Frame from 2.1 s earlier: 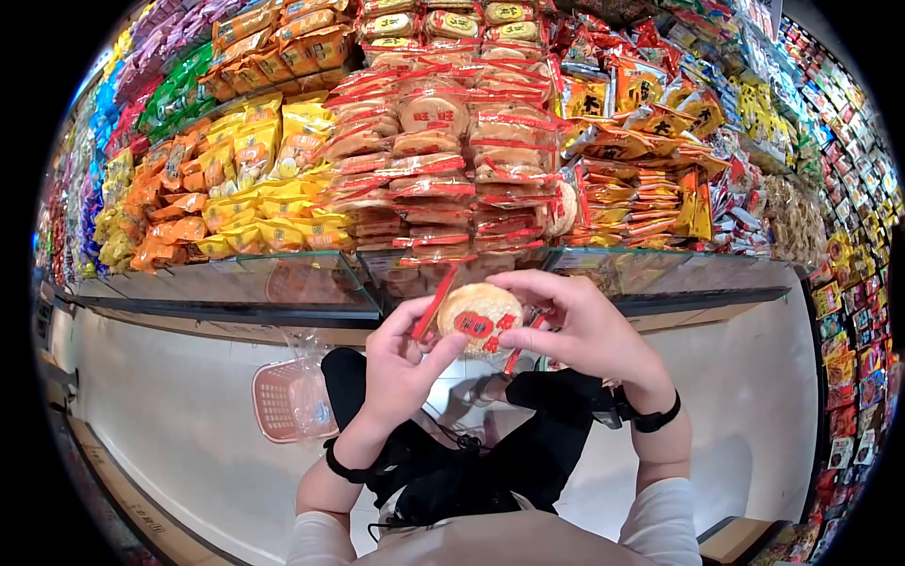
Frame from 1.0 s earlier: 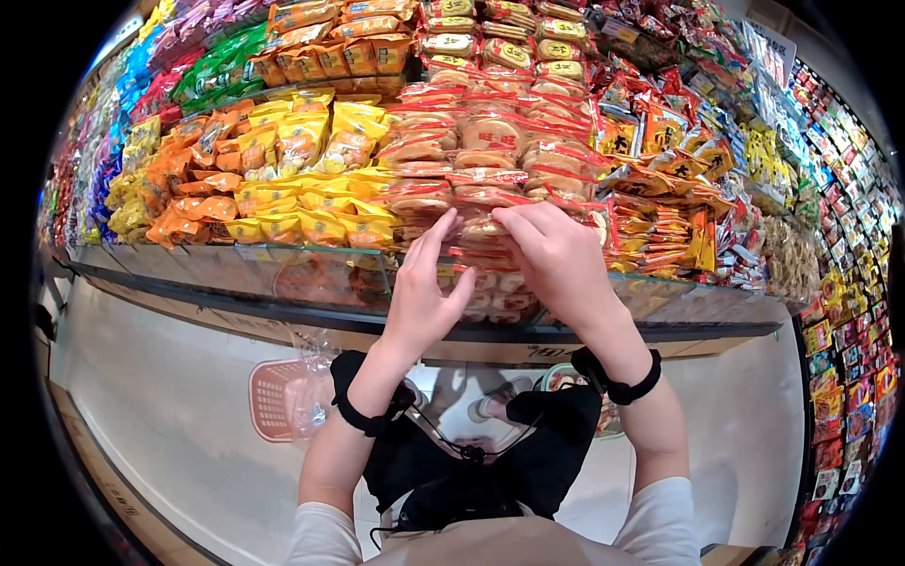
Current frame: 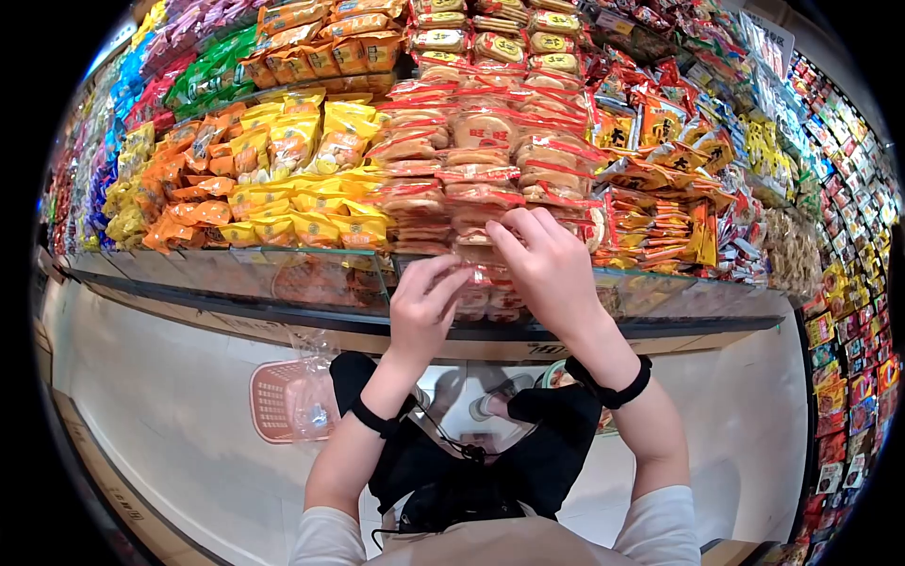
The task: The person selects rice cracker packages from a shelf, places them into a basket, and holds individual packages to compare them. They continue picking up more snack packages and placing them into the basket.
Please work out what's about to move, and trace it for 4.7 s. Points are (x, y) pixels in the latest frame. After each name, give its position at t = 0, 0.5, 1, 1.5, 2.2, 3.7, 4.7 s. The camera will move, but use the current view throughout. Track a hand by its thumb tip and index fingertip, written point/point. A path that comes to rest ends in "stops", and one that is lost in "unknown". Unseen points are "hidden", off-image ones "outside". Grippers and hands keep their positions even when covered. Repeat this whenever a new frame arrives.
round rice cracker pack with red edges: (475, 235) (480, 245) (479, 250) (484, 253) (488, 246) stops
left hand: (460, 282)/(466, 267) (464, 284)/(467, 269) (463, 283)/(467, 270) (468, 294)/(470, 280) (467, 305)/(467, 298) (476, 268)/(484, 262) (466, 277)/(474, 273)
right hand: (507, 252)/(498, 222) (516, 257)/(506, 225) (517, 270)/(510, 250) (522, 272)/(523, 240) (552, 316)/(558, 294) (597, 408)/(601, 401) (580, 382)/(584, 368)

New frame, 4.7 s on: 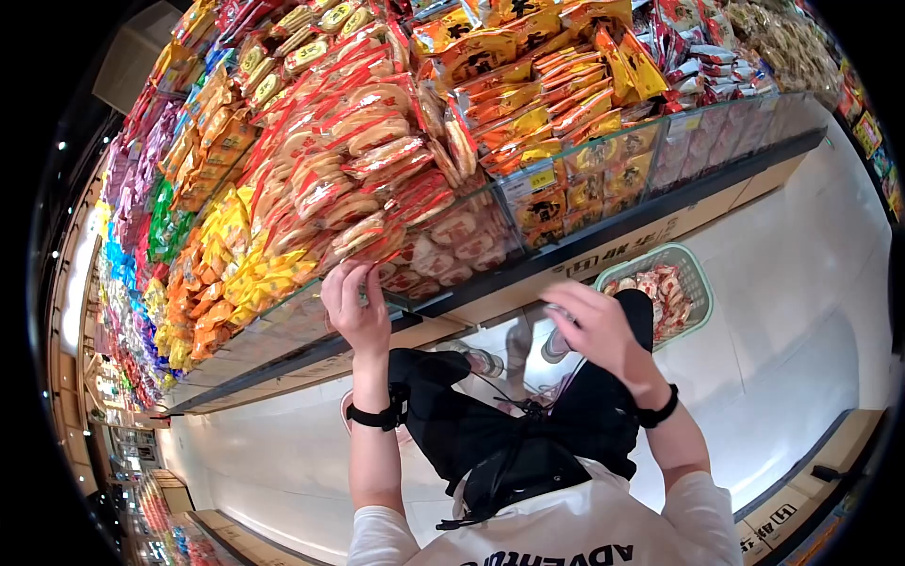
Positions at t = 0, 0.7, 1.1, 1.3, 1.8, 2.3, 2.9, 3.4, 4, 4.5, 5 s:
round rice cracker pack with red edges: (359, 235) (348, 226) (352, 223) (351, 217) (346, 213) (349, 227) (354, 232) (343, 244) (349, 233) stops
round rice cracker pack with red edges: (379, 250) (390, 301) (392, 305) (373, 286) (353, 290) (367, 244) (372, 247) (359, 260) (364, 328) (459, 210) (447, 215)
left hand: (371, 264)/(366, 260) (368, 309)/(363, 306) (362, 268)/(353, 265) (348, 253)/(333, 244) (332, 245)/(330, 238) (363, 254)/(347, 243) (366, 255)/(354, 250) (362, 261)/(342, 253) (369, 315)/(342, 309) (368, 260)/(358, 244) (371, 270)/(357, 257)
right hand: (550, 312)/(547, 295) (367, 210)/(363, 206) (367, 218)/(360, 204) (363, 215)/(357, 201) (371, 196)/(359, 191) (373, 212)/(367, 209) (376, 223)/(370, 219) (369, 241)/(365, 231) (379, 350)/(361, 310) (475, 217)/(473, 181) (466, 225)/(467, 188)

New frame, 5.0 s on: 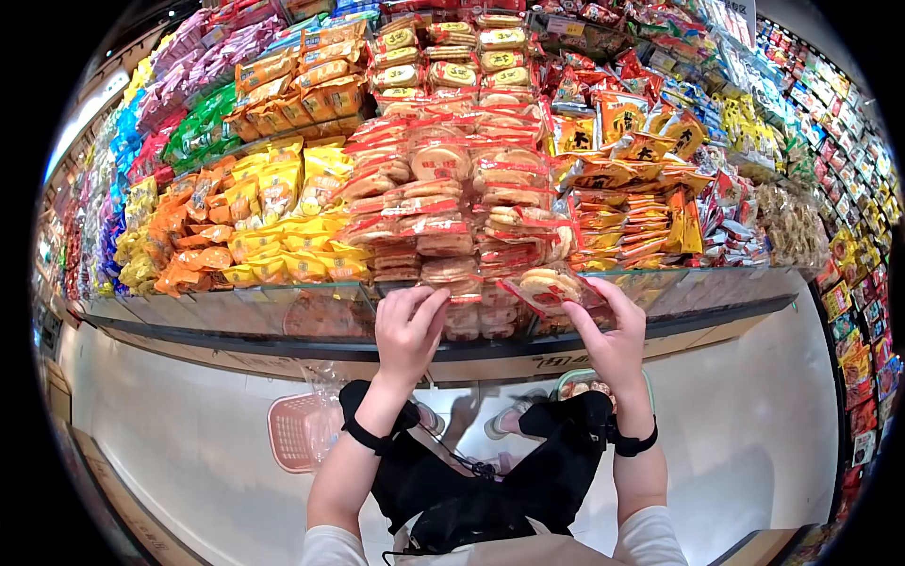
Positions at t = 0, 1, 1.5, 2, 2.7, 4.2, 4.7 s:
round rice cracker pack with red edges: (552, 287) (475, 318) (449, 300) (452, 285) (487, 329) (534, 366) (528, 352)
left hand: (442, 300)/(444, 284) (435, 292)/(437, 264) (430, 262)/(429, 251) (433, 263)/(431, 256) (449, 282)/(453, 268) (429, 336)/(427, 327) (417, 375)/(414, 373)
right hand: (567, 302)/(579, 275) (507, 331)/(508, 312) (483, 303)/(482, 293) (477, 299)/(475, 283) (509, 342)/(509, 323) (547, 374)/(554, 361) (552, 366)/(561, 342)

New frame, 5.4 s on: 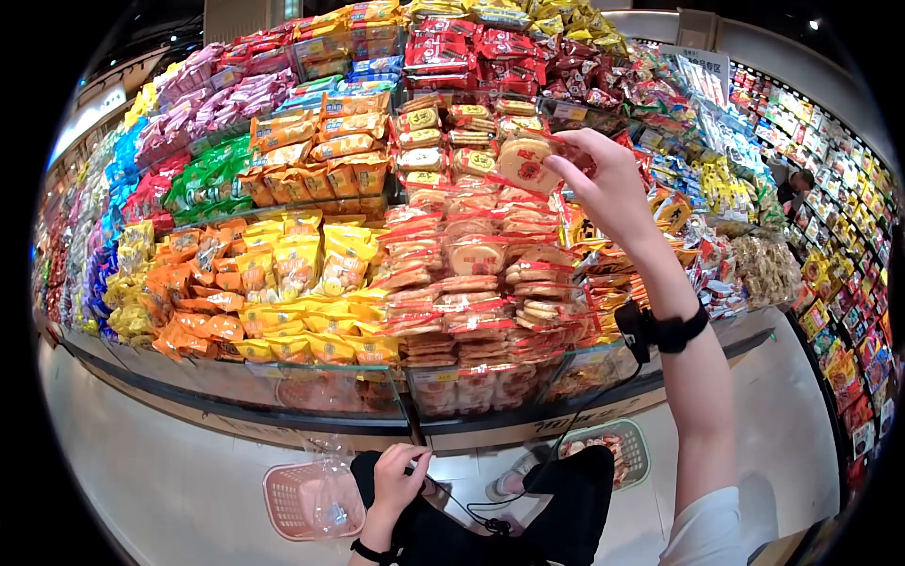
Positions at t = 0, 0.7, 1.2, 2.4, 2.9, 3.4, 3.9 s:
round rice cracker pack with red edges: (527, 164) (428, 173) (417, 190) (430, 191) (430, 191) (430, 191) hidden
left hand: (428, 452)/(426, 449) (416, 392)/(392, 364) (404, 338)/(356, 297) (403, 365)/(347, 321) (479, 454)/(478, 449) (429, 466)/(423, 457) (419, 458)/(394, 441)
right hand: (549, 156)/(557, 138) (438, 152)/(434, 145) (432, 176)/(434, 178) (538, 164)/(539, 143) (652, 400)/(657, 382) (621, 480)/(624, 476) (573, 520)/(571, 526)

